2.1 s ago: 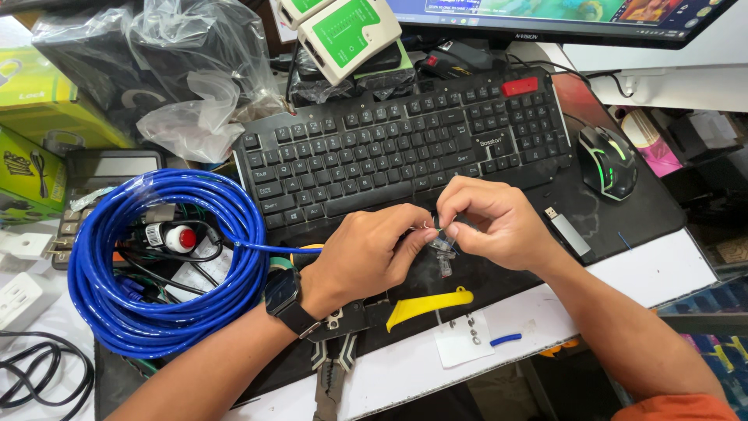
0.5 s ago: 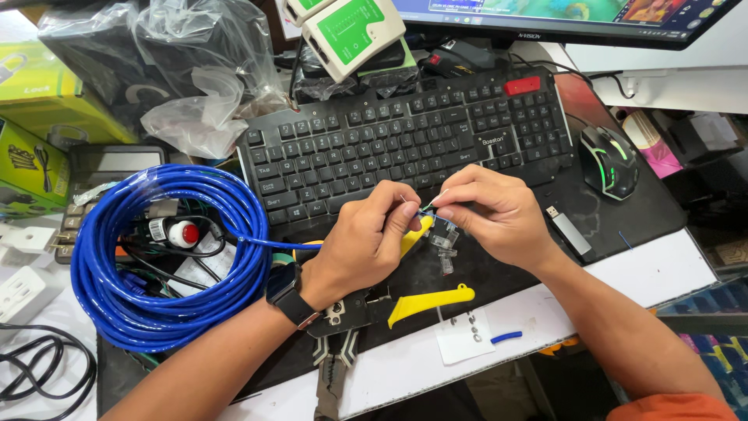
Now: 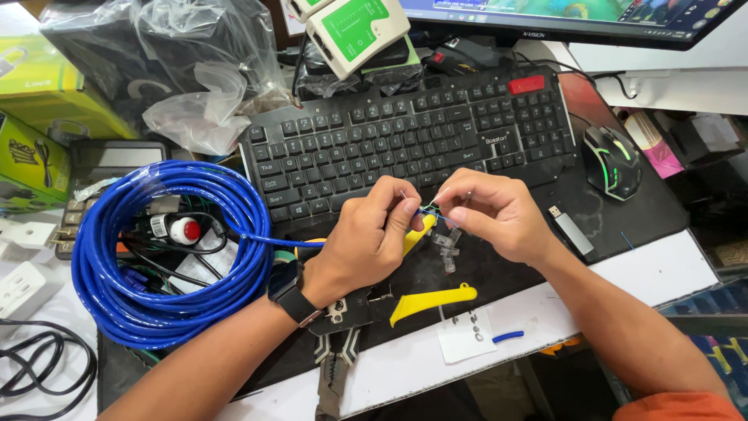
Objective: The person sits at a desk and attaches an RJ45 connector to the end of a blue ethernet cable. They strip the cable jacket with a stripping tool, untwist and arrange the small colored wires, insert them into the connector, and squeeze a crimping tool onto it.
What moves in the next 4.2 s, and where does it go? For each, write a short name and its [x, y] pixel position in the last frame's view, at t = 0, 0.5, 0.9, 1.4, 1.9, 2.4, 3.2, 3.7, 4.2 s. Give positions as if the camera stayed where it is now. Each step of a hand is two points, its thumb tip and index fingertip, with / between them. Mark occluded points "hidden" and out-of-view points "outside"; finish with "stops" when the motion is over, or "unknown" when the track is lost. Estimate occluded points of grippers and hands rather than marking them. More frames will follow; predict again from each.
left hand: [413, 204]/[413, 202] [430, 226]/[427, 212] [436, 231]/[435, 216] [432, 224]/[433, 213] [432, 225]/[429, 212] [427, 222]/[427, 214] [423, 220]/[423, 214] stops
right hand: [454, 215]/[442, 207] [451, 204]/[451, 208] [455, 214]/[454, 219] [454, 224]/[443, 210] [444, 225]/[440, 214] [446, 222]/[444, 213] [446, 217]/[444, 208] [445, 222]/[452, 201] [442, 217]/[438, 208]

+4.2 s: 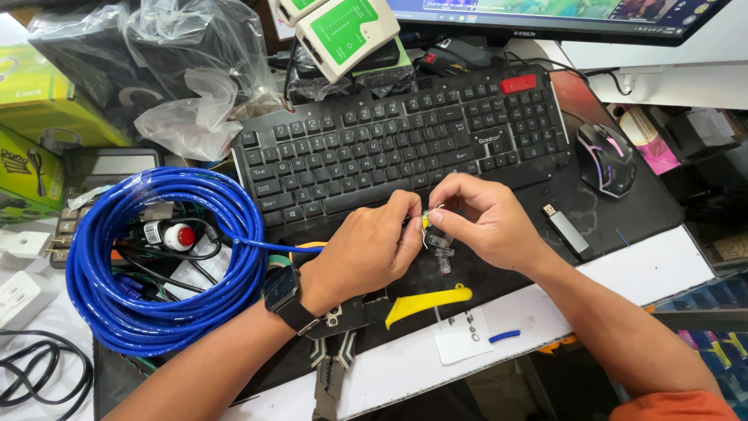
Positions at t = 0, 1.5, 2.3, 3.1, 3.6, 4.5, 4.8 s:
left hand: [421, 224]/[414, 212] [412, 243]/[415, 224] [404, 216]/[411, 195] [409, 218]/[415, 201] [409, 218]/[410, 196] [411, 218]/[411, 197] [407, 204]/[406, 193]
right hand: [436, 218]/[432, 209] [442, 202]/[442, 208] [446, 206]/[448, 206] [427, 220]/[430, 205] [429, 218]/[433, 213] [429, 235]/[422, 235] [429, 218]/[426, 215]

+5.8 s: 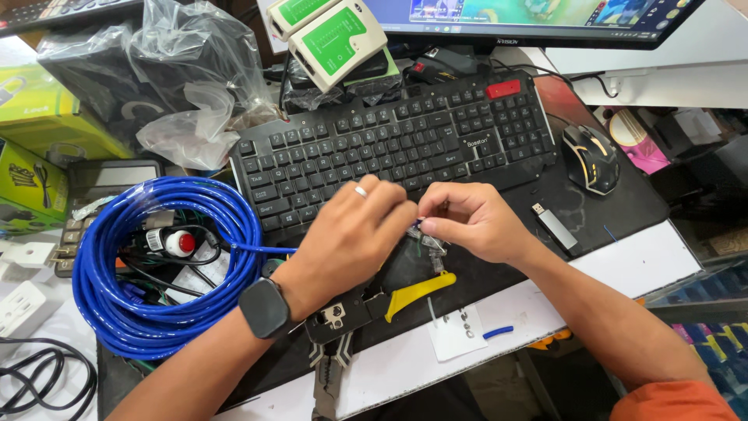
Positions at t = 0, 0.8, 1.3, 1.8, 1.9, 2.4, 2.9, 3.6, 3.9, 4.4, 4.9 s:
left hand: [400, 228]/[405, 217] [401, 230]/[406, 216] [406, 241]/[416, 200] [394, 216]/[401, 194] [402, 213]/[402, 194] [396, 220]/[402, 211] [400, 214]/[401, 219] [395, 205]/[396, 218] [398, 208]/[397, 220] [401, 210]/[402, 222] [395, 203]/[396, 214]
right hand: [426, 227]/[422, 221] [428, 229]/[411, 208] [440, 203]/[436, 197] [448, 199]/[443, 202] [443, 202]/[435, 205] [448, 196]/[441, 198] [424, 219]/[429, 219] [441, 195]/[427, 194] [445, 198]/[430, 205] [441, 214]/[437, 219] [438, 210]/[426, 202]

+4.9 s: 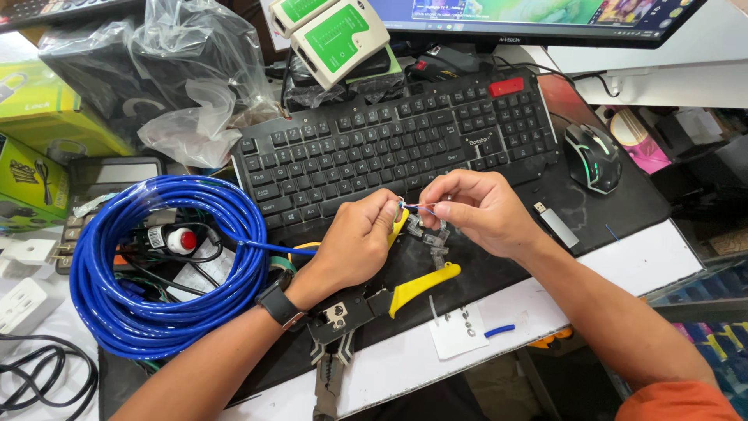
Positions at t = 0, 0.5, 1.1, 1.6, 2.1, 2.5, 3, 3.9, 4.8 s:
left hand: [397, 202]/[398, 213] [396, 203]/[394, 223] [399, 206]/[397, 223] [402, 208]/[397, 227] [396, 202]/[393, 229] [400, 206]/[398, 230] [407, 218]/[401, 231] [403, 210]/[398, 230] [394, 199]/[399, 221]
right hand: [440, 209]/[428, 201] [433, 213]/[425, 217] [437, 216]/[426, 220] [427, 218]/[429, 209] [418, 231]/[421, 223] [433, 233]/[431, 227] [426, 227]/[427, 218] [424, 222]/[418, 208] [418, 237]/[421, 236]

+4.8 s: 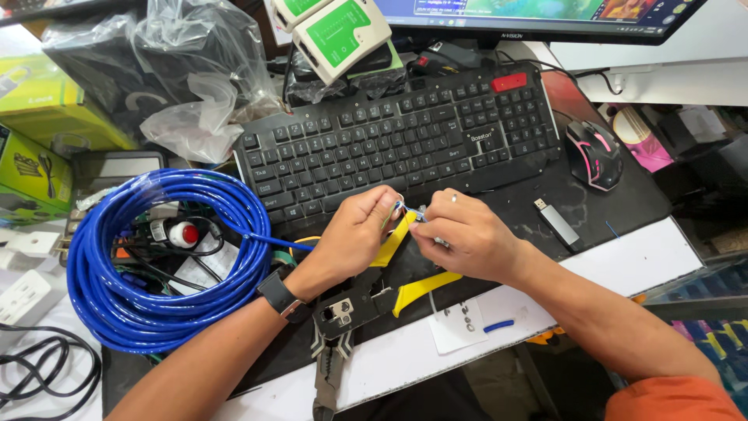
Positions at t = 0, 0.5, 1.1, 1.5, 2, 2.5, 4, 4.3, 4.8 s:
left hand: [394, 196]/[400, 217] [400, 210]/[403, 220] [412, 237]/[413, 238] [412, 229]/[412, 234] [405, 219]/[403, 232] [386, 198]/[387, 224] [414, 223]/[403, 239] stops
right hand: [418, 233]/[421, 232] [434, 218]/[426, 216] [428, 206]/[416, 214] [438, 219]/[435, 225] [435, 246]/[436, 246] [405, 178]/[409, 174] [426, 202]/[417, 204] [433, 203]/[420, 200] [437, 224]/[427, 232]

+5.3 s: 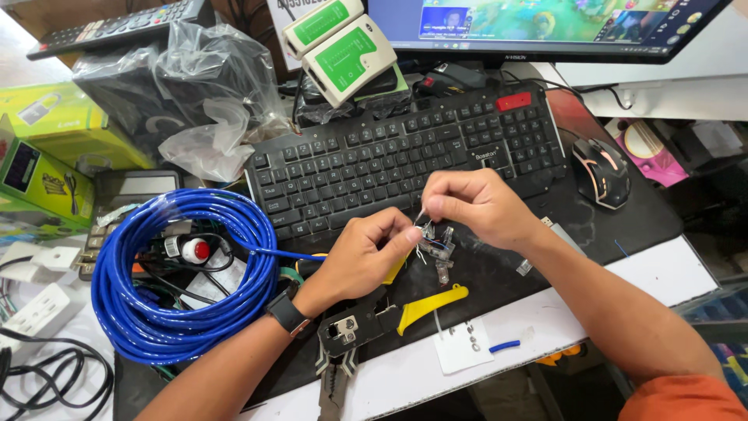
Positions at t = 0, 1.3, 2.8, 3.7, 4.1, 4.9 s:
left hand: [416, 233]/[406, 242] [396, 225]/[400, 232] [413, 246]/[404, 255] [414, 247]/[405, 254] [412, 242]/[403, 249] [401, 228]/[406, 226]
right hand: [433, 206]/[432, 215] [428, 215]/[426, 216] [442, 250]/[435, 255] [437, 245]/[440, 253] [430, 241]/[436, 247] [437, 224]/[431, 233]

